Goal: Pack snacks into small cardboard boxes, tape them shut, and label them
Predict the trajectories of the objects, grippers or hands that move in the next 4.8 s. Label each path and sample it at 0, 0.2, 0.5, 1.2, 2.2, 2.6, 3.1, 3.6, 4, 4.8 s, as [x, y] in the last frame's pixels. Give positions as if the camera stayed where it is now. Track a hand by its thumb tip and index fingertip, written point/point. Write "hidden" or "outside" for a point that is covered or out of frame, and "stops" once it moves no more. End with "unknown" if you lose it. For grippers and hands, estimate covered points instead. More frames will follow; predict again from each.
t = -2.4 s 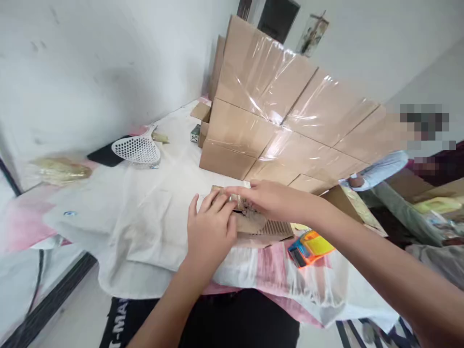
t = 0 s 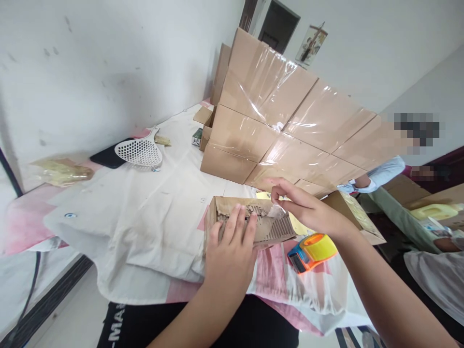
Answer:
small cardboard box with torn corrugated top: [254, 221] [253, 221] [253, 221] [242, 221] [240, 215] stops
left hand: [256, 239]/[254, 215] [260, 241]/[251, 218] [256, 240]/[253, 221] [272, 244]/[274, 231] [293, 304]/[295, 306] [255, 260]/[258, 250] [243, 267]/[249, 259] [245, 269]/[249, 257] [246, 268]/[249, 258] [246, 253]/[250, 253]
right hand: [278, 200]/[262, 183] [271, 207]/[253, 194] [261, 209]/[246, 200] [261, 212]/[247, 193] [330, 219]/[327, 217] [289, 218]/[287, 213] [279, 212]/[279, 206] [277, 211]/[280, 208] [278, 210]/[281, 207] [281, 201]/[279, 205]

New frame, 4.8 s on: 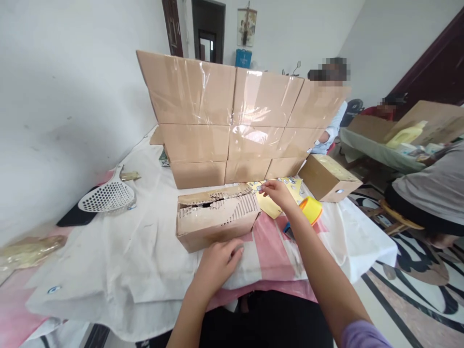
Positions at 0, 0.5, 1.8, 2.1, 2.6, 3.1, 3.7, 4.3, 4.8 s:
small cardboard box with torn corrugated top: [216, 216] [216, 216] [221, 204] [222, 203] [217, 205] [216, 204] [220, 203] [213, 204] [212, 204]
small blue-edged white sticker label: [260, 189] [266, 196] [254, 214] [252, 216] [253, 213] stops
left hand: [240, 248]/[246, 245] [224, 241]/[223, 229] [205, 211]/[196, 185] [205, 213]/[196, 186] [197, 217]/[187, 189] [196, 216]/[190, 190] [211, 212]/[194, 186] [199, 209]/[190, 185] [197, 210]/[191, 185]
right hand: [259, 186]/[261, 190] [269, 191]/[270, 195] [263, 220]/[252, 213] [259, 220]/[253, 217] [259, 216]/[255, 218] [257, 213]/[252, 213] [258, 216]/[252, 212] [253, 214]/[252, 211] [252, 213]/[248, 212]

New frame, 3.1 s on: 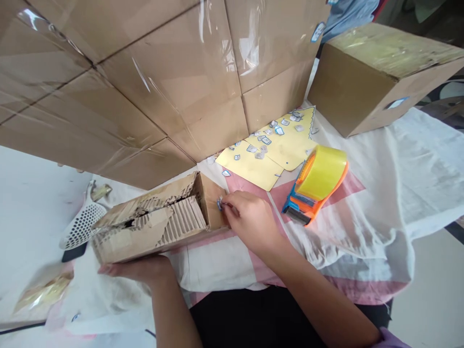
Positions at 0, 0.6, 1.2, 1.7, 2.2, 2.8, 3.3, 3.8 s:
small blue-edged white sticker label: [220, 202] [220, 204] [218, 205] [216, 207] [218, 210] stops
left hand: [102, 271]/[100, 222] [108, 268]/[105, 213] [104, 258]/[100, 212] [103, 259]/[101, 212] [102, 259]/[110, 211] [103, 257]/[111, 207] [104, 255]/[117, 208] [105, 256]/[117, 209]
right hand: [229, 205]/[222, 208] [231, 210]/[218, 210] [221, 210]/[217, 209] [217, 212]/[209, 213] [227, 213]/[216, 205] [223, 213]/[215, 208] [221, 216]/[213, 218] [224, 215]/[223, 217]

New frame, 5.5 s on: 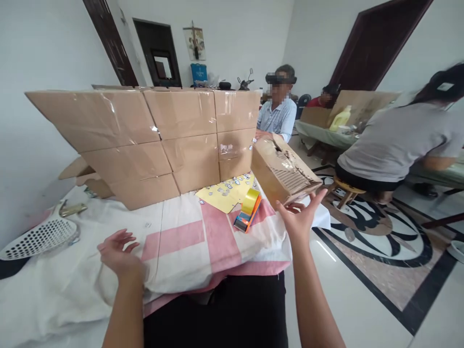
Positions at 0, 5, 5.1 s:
small cardboard box with yellowish taped flaps: [88, 180] [153, 217] [150, 220]
green and white snack carton: hidden [93, 194] [106, 194]
left hand: [102, 242]/[127, 233] [79, 174]/[82, 172] [106, 181]/[94, 169]
right hand: [276, 202]/[325, 189] [176, 235]/[188, 192] [177, 235]/[188, 193]

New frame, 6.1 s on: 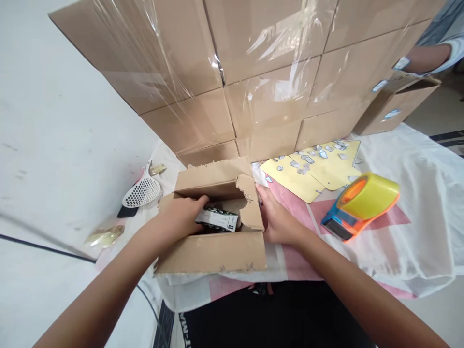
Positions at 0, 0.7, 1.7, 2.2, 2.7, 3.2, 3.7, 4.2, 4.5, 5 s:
small cardboard box with yellowish taped flaps: [214, 220] [214, 225] [216, 217] [216, 213] [227, 211] [232, 217] [236, 226] [238, 226] stops
green and white snack carton: [218, 219] [224, 217] [228, 213] [232, 219] stops
left hand: [203, 225]/[205, 205] [212, 224]/[208, 216] [221, 219]/[217, 209] [173, 221]/[170, 214] [187, 233]/[194, 218] [189, 222]/[184, 203] [190, 222]/[187, 206] [195, 223]/[188, 206] [209, 226]/[206, 212] [215, 241]/[208, 235]
right hand: [248, 236]/[253, 181] [248, 238]/[251, 181] [247, 234]/[253, 178] [254, 228]/[255, 181] [265, 234]/[263, 188] [308, 205]/[275, 171] [294, 199]/[275, 166] [281, 203]/[274, 169] [280, 201]/[273, 170] [280, 204]/[274, 174]

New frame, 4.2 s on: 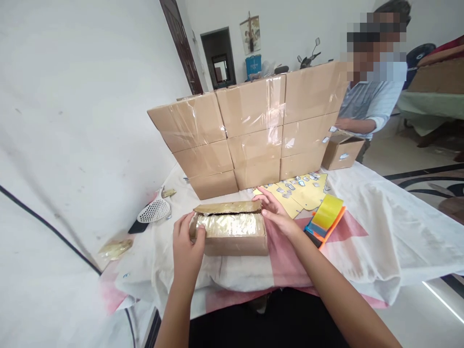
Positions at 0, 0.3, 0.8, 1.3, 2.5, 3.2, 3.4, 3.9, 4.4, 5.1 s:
small cardboard box with yellowish taped flaps: [232, 228] [233, 228] [232, 228] [229, 229] [228, 231] [220, 263] [220, 297] [228, 324] [225, 310] [230, 326]
left hand: [201, 225]/[197, 213] [211, 227]/[210, 217] [215, 236]/[211, 228] [212, 243]/[211, 245] [226, 206]/[224, 214] [222, 233]/[215, 243] [219, 261]/[213, 270] [221, 249]/[209, 265] [213, 254]/[202, 267] [218, 288]/[196, 286]
right hand: [261, 210]/[257, 189] [261, 209]/[257, 189] [261, 211]/[258, 192] [260, 211]/[257, 194] [256, 205]/[249, 208] [225, 248]/[222, 252] [221, 281]/[214, 284] [214, 254]/[217, 273] [212, 260]/[219, 275] [213, 277]/[225, 291]

